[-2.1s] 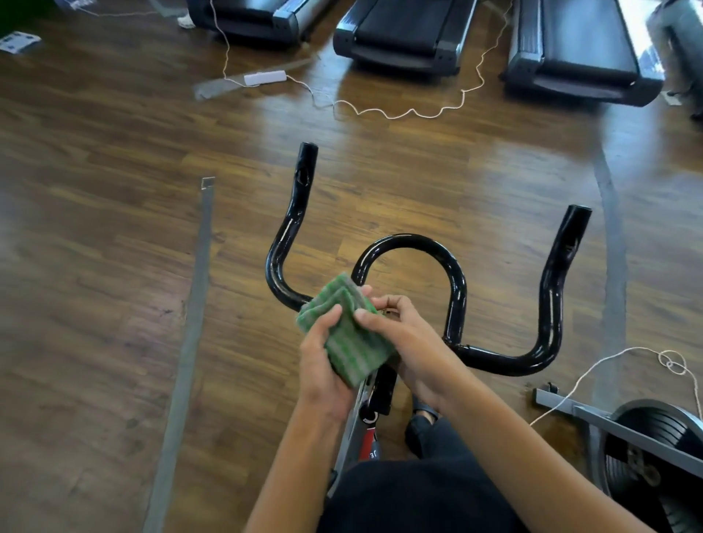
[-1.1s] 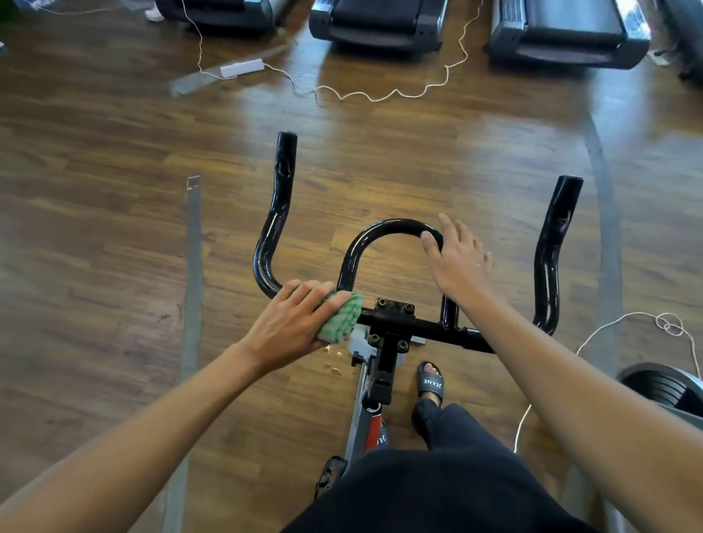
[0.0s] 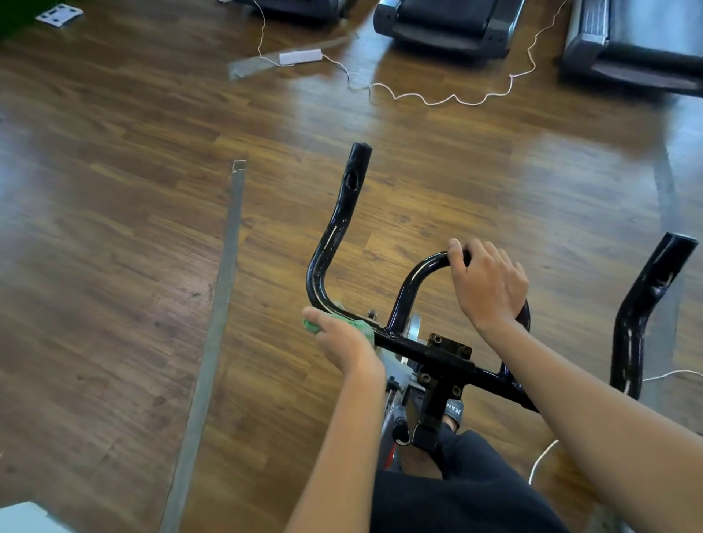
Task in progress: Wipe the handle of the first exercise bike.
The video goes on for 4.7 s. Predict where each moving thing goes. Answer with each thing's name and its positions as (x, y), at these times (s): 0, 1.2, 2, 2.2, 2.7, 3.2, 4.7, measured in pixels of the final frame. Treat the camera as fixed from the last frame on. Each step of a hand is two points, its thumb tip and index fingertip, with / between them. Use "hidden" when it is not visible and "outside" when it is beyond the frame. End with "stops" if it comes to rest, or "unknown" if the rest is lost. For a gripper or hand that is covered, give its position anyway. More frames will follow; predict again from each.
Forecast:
green striped cloth: (343, 329) (367, 143) (340, 216) (322, 248) (333, 316) (321, 312) (354, 179)
left hand: (302, 298)/(340, 301) (383, 142)/(352, 128) (353, 222)/(315, 203) (335, 254)/(293, 241) (337, 298)/(321, 316) (311, 278)/(325, 293) (378, 153)/(374, 183)

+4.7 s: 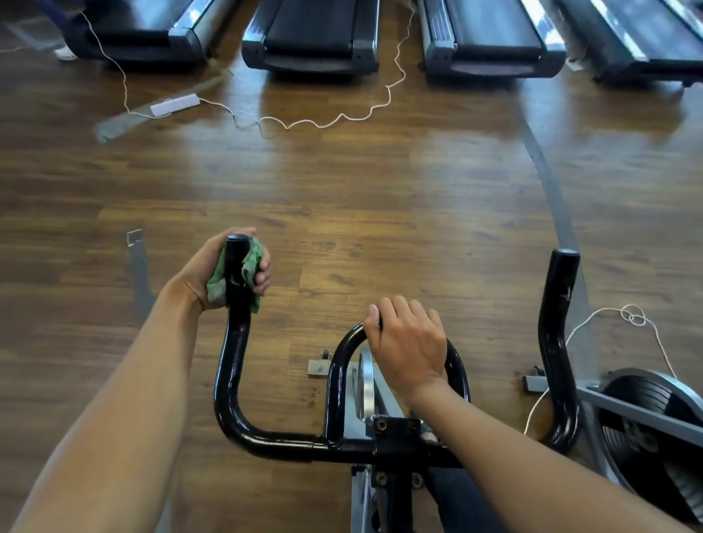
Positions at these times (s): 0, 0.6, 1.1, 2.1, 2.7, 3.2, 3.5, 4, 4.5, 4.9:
green striped cloth: (239, 274) (235, 332) (266, 446) (225, 499) (299, 469) (240, 435) (250, 425) (254, 315) (272, 376) (321, 422)
left hand: (260, 236)/(264, 273) (242, 287)/(264, 313) (250, 405)/(271, 414) (221, 482)/(213, 469) (262, 440)/(274, 421) (206, 336)/(239, 331) (216, 322)/(241, 332) (199, 328)/(236, 328) (199, 330)/(237, 349) (203, 331)/(225, 367)
right hand: (380, 302)/(387, 322) (380, 303)/(386, 323) (382, 303)/(388, 321) (335, 392)/(328, 374) (288, 462)/(271, 433) (258, 437)/(246, 400) (267, 418)/(261, 403) (244, 321)/(239, 301) (292, 368)/(259, 362) (339, 411)/(301, 412)

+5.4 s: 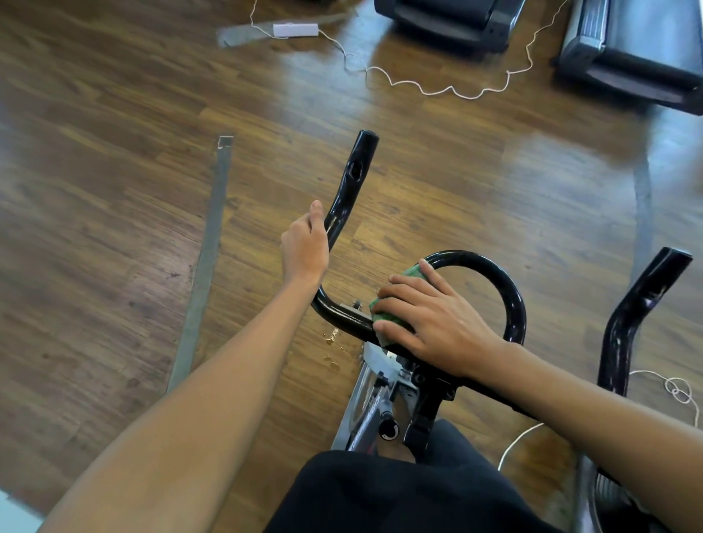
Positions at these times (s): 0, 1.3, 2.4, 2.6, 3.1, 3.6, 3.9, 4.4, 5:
green striped cloth: (395, 308) (469, 267) (508, 336) (509, 349) (570, 344) (514, 357) (516, 365) (518, 360) (481, 380)
left hand: (314, 204)/(324, 240) (324, 205)/(330, 230) (321, 205)/(328, 237) (320, 206)/(313, 214) (539, 302)/(541, 315) (513, 340)/(515, 329) (507, 337)/(507, 330) (517, 366)/(525, 344) (337, 236)/(320, 218)
right hand: (380, 319)/(377, 300) (473, 283)/(469, 228) (492, 350)/(508, 313) (483, 365)/(508, 317) (601, 326)/(548, 309) (551, 342)/(501, 327) (564, 340)/(495, 329) (544, 329)/(491, 328) (466, 405)/(469, 353)

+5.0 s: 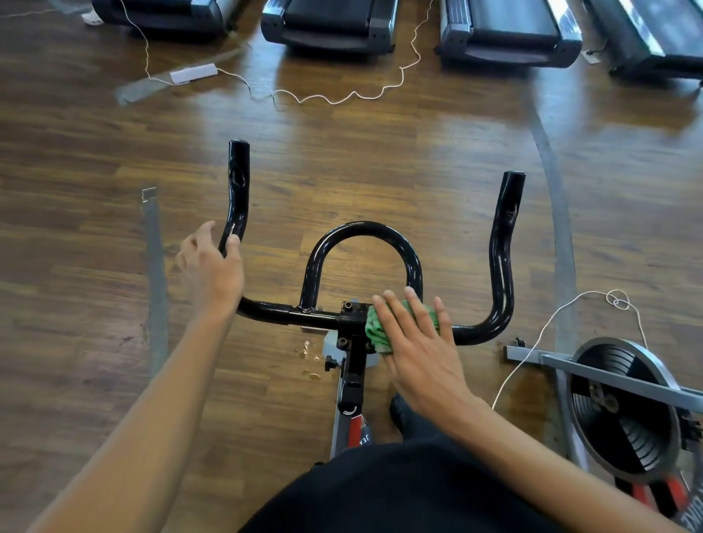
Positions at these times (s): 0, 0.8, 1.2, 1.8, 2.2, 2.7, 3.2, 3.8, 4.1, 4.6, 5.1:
green striped cloth: (393, 326) (354, 296) (366, 273) (306, 324) (289, 307) (405, 292) (422, 330) (499, 323) (503, 316) (505, 271) (500, 237)
left hand: (233, 239)/(216, 228) (233, 242)/(217, 226) (234, 244)/(217, 228) (233, 244)/(217, 227) (230, 240)/(218, 226) (275, 239)/(246, 214) (390, 288)/(379, 299) (391, 288)/(380, 307) (418, 240)/(408, 261) (420, 243)/(414, 260) (420, 241)/(415, 258)
right hand: (384, 351)/(381, 308) (377, 285)/(356, 288) (374, 280)/(364, 273) (315, 322)/(291, 308) (298, 305)/(274, 289) (410, 275)/(388, 268) (401, 350)/(397, 306) (480, 339)/(479, 301) (479, 323)/(491, 286) (493, 280)/(484, 252) (482, 250)/(491, 212)

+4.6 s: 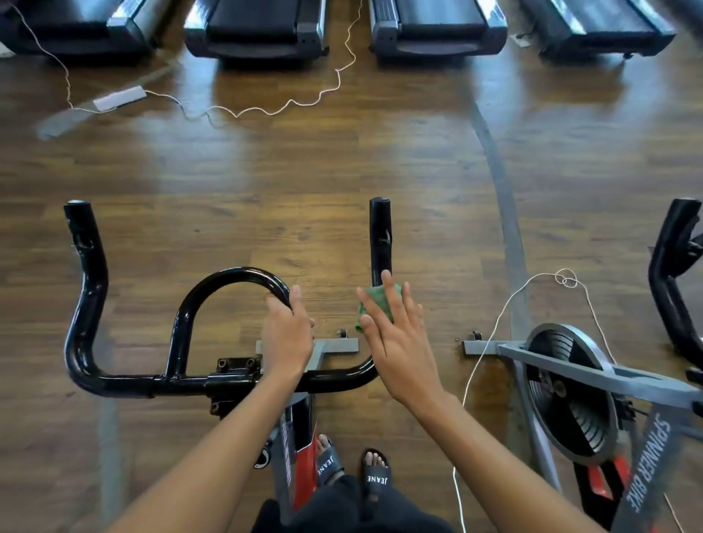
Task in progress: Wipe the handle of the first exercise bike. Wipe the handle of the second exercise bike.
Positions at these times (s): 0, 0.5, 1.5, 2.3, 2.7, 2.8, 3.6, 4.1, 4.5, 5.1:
green striped cloth: (379, 306) (379, 267) (390, 290) (385, 338) (348, 382) (358, 378) (422, 375) (588, 352) outside outside
left hand: (294, 285)/(294, 302) (293, 283)/(296, 299) (295, 282)/(294, 304) (293, 282)/(285, 298) (292, 283)/(290, 299) (293, 283)/(291, 299) (353, 280)/(351, 268) (621, 321)/(605, 321) outside outside
right hand: (364, 319)/(361, 286) (363, 282)/(365, 243) (377, 249)/(388, 253) (391, 280)/(366, 315) (406, 361)/(346, 349) (402, 363)/(346, 347) (419, 370)/(414, 350) (598, 346)/(606, 335) outside outside

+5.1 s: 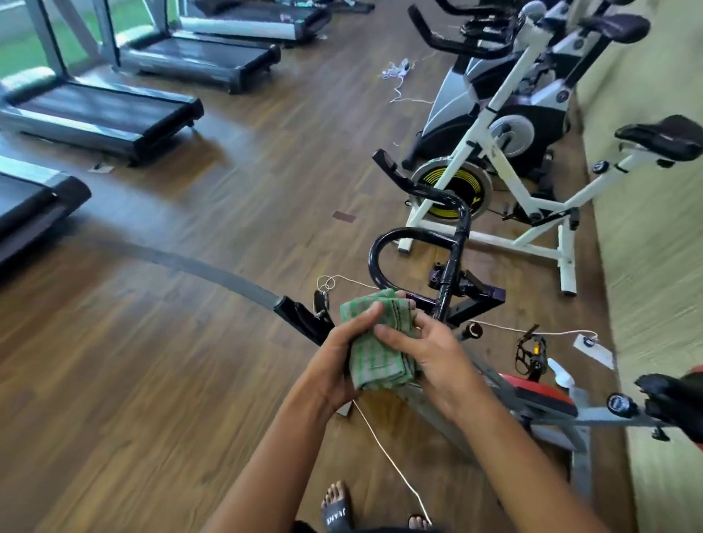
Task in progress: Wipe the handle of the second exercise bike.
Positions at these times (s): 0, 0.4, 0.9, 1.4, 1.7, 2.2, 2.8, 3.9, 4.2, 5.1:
green striped cloth: (379, 340) (298, 339) (293, 324) (267, 306) (287, 294) (308, 344) (334, 362) (323, 343) (378, 375) (390, 320)
left hand: (382, 306)/(405, 304) (288, 314)/(316, 305) (248, 298)/(277, 300) (265, 283)/(283, 295) (293, 277)/(287, 297) (296, 322)/(310, 324) (322, 345)/(340, 347) (324, 321)/(327, 340) (365, 357)/(374, 366) (387, 299)/(392, 296)
right hand: (375, 331)/(376, 312) (354, 298)/(352, 301) (321, 316)/(307, 293) (326, 301)/(307, 286) (336, 286)/(323, 282) (378, 284)/(378, 260) (380, 281)/(379, 255) (378, 283)/(380, 256) (377, 285)/(379, 258) (393, 281)/(368, 287)

